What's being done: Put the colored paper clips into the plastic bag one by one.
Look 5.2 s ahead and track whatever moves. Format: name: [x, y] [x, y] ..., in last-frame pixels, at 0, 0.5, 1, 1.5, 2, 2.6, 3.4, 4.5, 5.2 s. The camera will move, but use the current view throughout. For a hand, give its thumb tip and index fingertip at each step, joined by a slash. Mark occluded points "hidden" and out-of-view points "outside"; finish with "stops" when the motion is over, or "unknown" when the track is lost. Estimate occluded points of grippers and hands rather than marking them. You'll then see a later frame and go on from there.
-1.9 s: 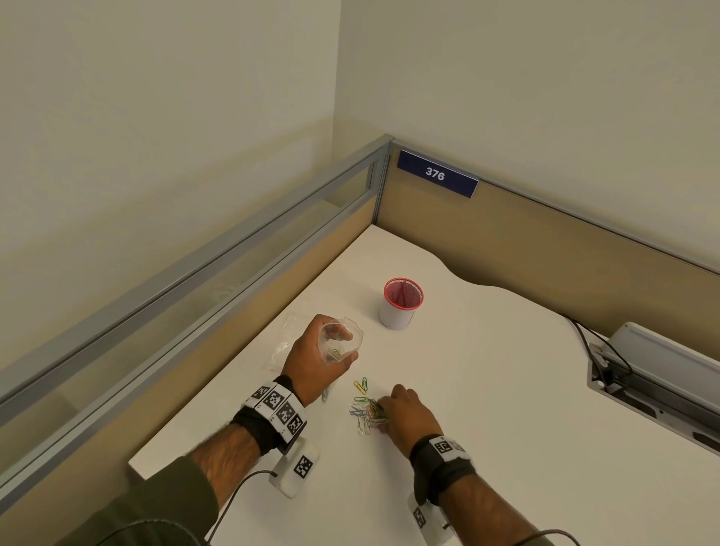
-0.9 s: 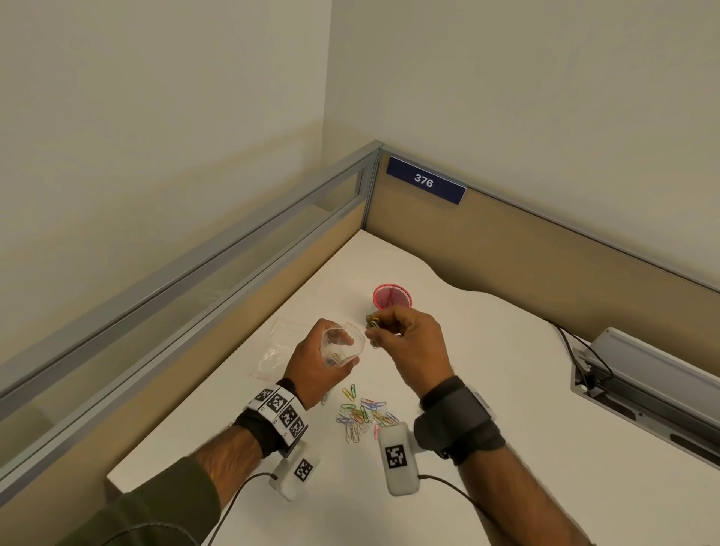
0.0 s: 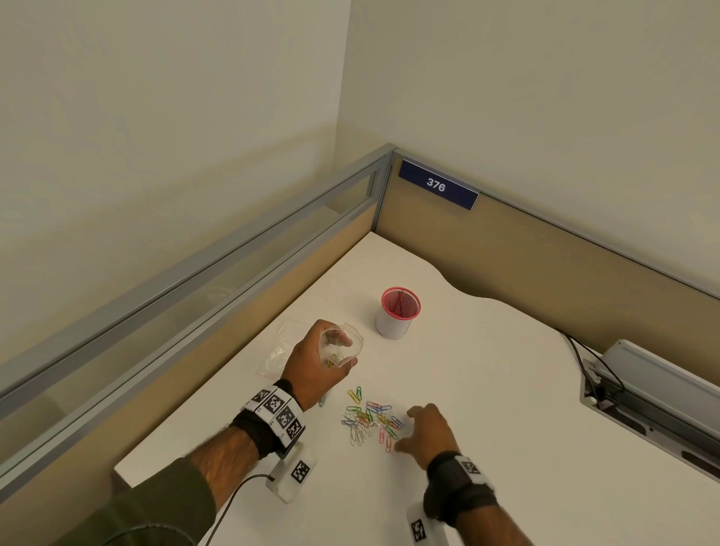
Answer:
pile of colored paper clips: [371, 419] [361, 413] [356, 413] [365, 413] stops
small bunch of paper clips: hidden hidden hidden [371, 410] [392, 389] [355, 325] hidden hidden hidden
right hand: [395, 445]/[407, 419] [375, 409]/[383, 397] [357, 431]/[365, 416] [371, 410]/[375, 411] [400, 394]/[396, 392] [362, 327]/[359, 323] [409, 333]/[398, 328] [378, 440]/[390, 425] [372, 414]/[372, 412]

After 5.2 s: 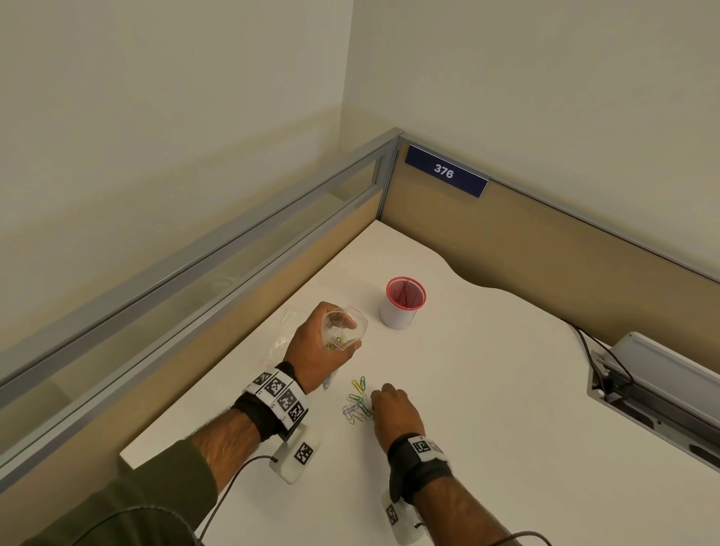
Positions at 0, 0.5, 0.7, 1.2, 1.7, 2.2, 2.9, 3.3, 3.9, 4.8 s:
small clear zip bag: [340, 337] [340, 337] [345, 338] [356, 349] [344, 345] [331, 340] [340, 342] [334, 340] [339, 340] [342, 339]
pile of colored paper clips: [359, 404] [359, 404] [359, 404] [359, 404] [359, 404] [349, 406] [387, 410] [381, 409] [384, 422] [387, 411]
small bunch of paper clips: hidden [399, 397] [396, 363] [361, 330] hidden hidden hidden hidden hidden hidden
left hand: [357, 344]/[345, 320] [358, 343]/[345, 320] [363, 344]/[351, 321] [379, 355]/[368, 328] [364, 352]/[352, 328] [350, 346]/[338, 324] [357, 348]/[345, 326] [353, 346]/[340, 323] [355, 347]/[343, 325] [359, 346]/[347, 324]
right hand: [376, 404]/[376, 402] [401, 395]/[398, 398] [400, 355]/[397, 355] [367, 323]/[365, 321] [396, 336]/[391, 331] [344, 419]/[341, 396] [405, 407]/[397, 401] [394, 412]/[376, 377] [388, 439]/[387, 410] [410, 372]/[407, 375]

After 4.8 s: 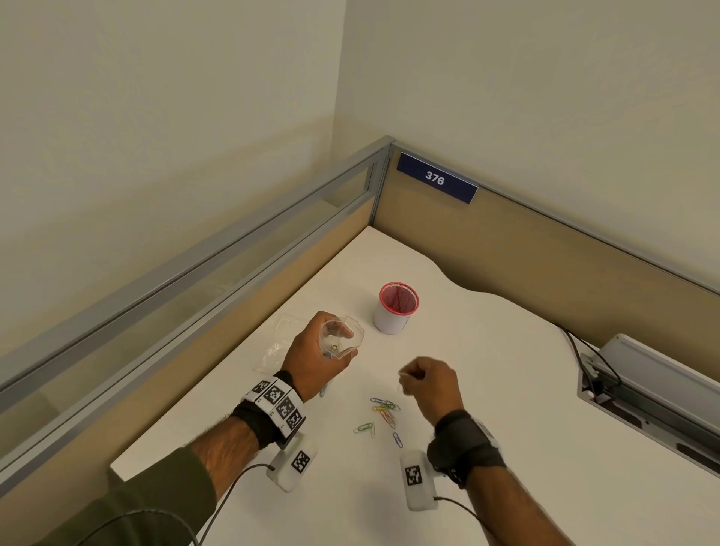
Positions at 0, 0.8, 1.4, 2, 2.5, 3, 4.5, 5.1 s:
right hand: [404, 377]/[402, 380] [399, 326]/[392, 321] [399, 427]/[387, 406] [394, 418]/[392, 419] [386, 416]/[384, 415] [397, 413]/[390, 415] [410, 421]/[402, 410] [378, 426]/[378, 426]

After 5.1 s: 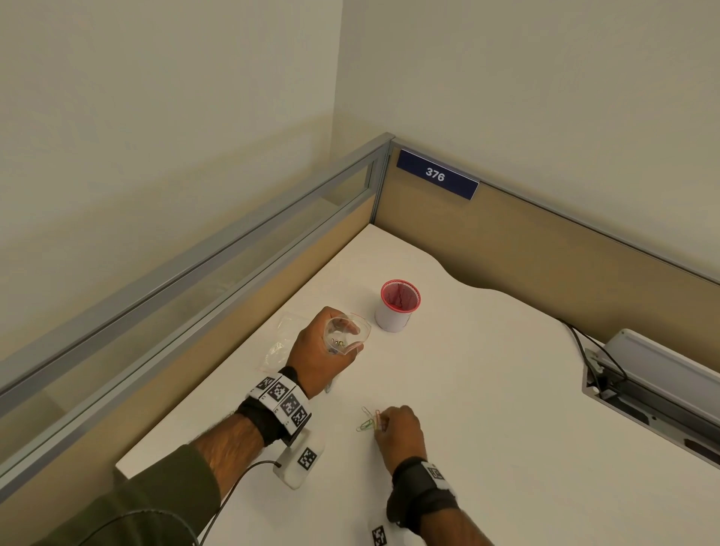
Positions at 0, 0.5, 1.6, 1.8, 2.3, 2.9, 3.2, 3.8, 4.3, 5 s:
pile of colored paper clips: [372, 421] hidden hidden hidden [389, 332] hidden hidden hidden hidden hidden
white paper clip: hidden hidden hidden [374, 420] [374, 420] [374, 420] [374, 420] [375, 414] [372, 416] [371, 332]
left hand: [359, 347]/[347, 326] [353, 346]/[340, 325] [356, 345]/[344, 324] [357, 346]/[346, 324] [365, 349]/[354, 326] [375, 350]/[365, 327] [366, 350]/[353, 328] stops
right hand: [380, 424]/[380, 423] [355, 425]/[354, 417] [385, 415]/[383, 419] [389, 413]/[385, 415] [389, 328]/[389, 322] [379, 318]/[368, 313] [404, 362]/[398, 356] [385, 411]/[384, 414] [381, 412]/[381, 412] [378, 333]/[381, 334]

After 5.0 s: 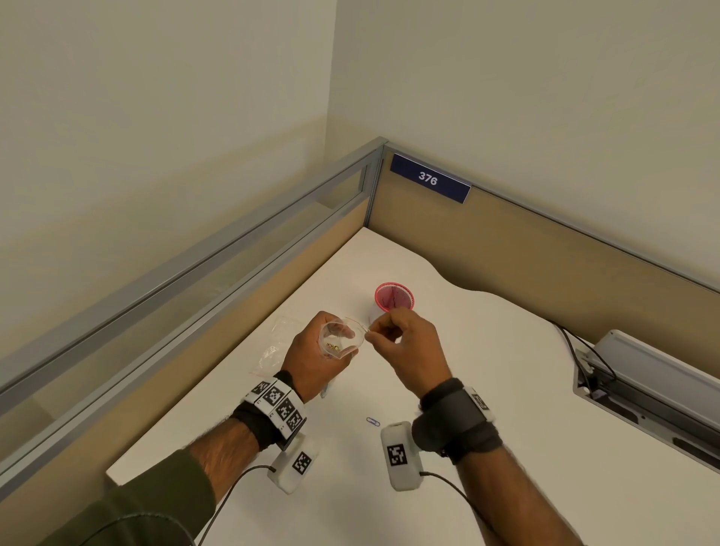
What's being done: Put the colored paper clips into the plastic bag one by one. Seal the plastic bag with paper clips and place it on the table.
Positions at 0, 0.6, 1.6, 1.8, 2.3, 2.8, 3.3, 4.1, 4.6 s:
small clear zip bag: [336, 344] [339, 346] [333, 343] [331, 342] [334, 344] [330, 347] [324, 338] [358, 365] [346, 366]
blue paper clip: [372, 422] [372, 422] [367, 419] [368, 422] [355, 390] [330, 330] hidden hidden hidden
left hand: [355, 350]/[343, 329] [357, 351]/[345, 329] [351, 349]/[339, 328] [349, 347]/[337, 327] [353, 351]/[340, 329] [352, 352]/[340, 328] [345, 343]/[335, 319] [369, 352]/[342, 304] [352, 342]/[355, 338]
right hand: [372, 335]/[374, 336] [387, 331]/[386, 332] [371, 424]/[378, 412] [370, 427]/[378, 414] [381, 407]/[372, 395] [353, 323]/[344, 319] [348, 337]/[329, 310] [371, 333]/[369, 327] [366, 345]/[368, 337]

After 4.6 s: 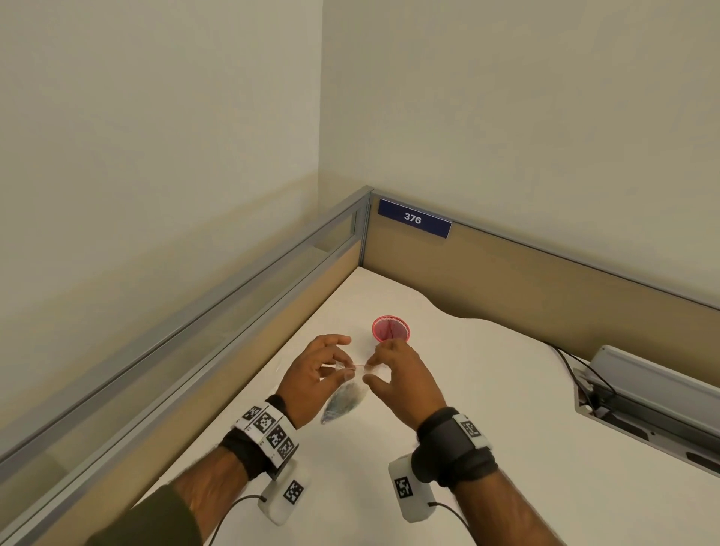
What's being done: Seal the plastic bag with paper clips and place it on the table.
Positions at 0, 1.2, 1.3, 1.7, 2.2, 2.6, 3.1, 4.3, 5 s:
small clear zip bag: [347, 394] [349, 383] [353, 381] [356, 379] [343, 381] [345, 382] [347, 387] [352, 366] [357, 383]
left hand: [350, 371]/[353, 366] [332, 354]/[334, 337] [333, 351]/[333, 336] [340, 354]/[340, 353] [339, 355]/[339, 357] [346, 357]/[348, 355] [345, 358]/[345, 359] [327, 339]/[329, 340] [363, 359]/[363, 356]
right hand: [364, 373]/[365, 365] [368, 370]/[368, 366] [371, 366]/[370, 367] [376, 366]/[377, 366] [359, 367]/[359, 359] [352, 355]/[353, 356] [350, 362]/[354, 364] [385, 351]/[385, 353] [371, 357]/[373, 359]

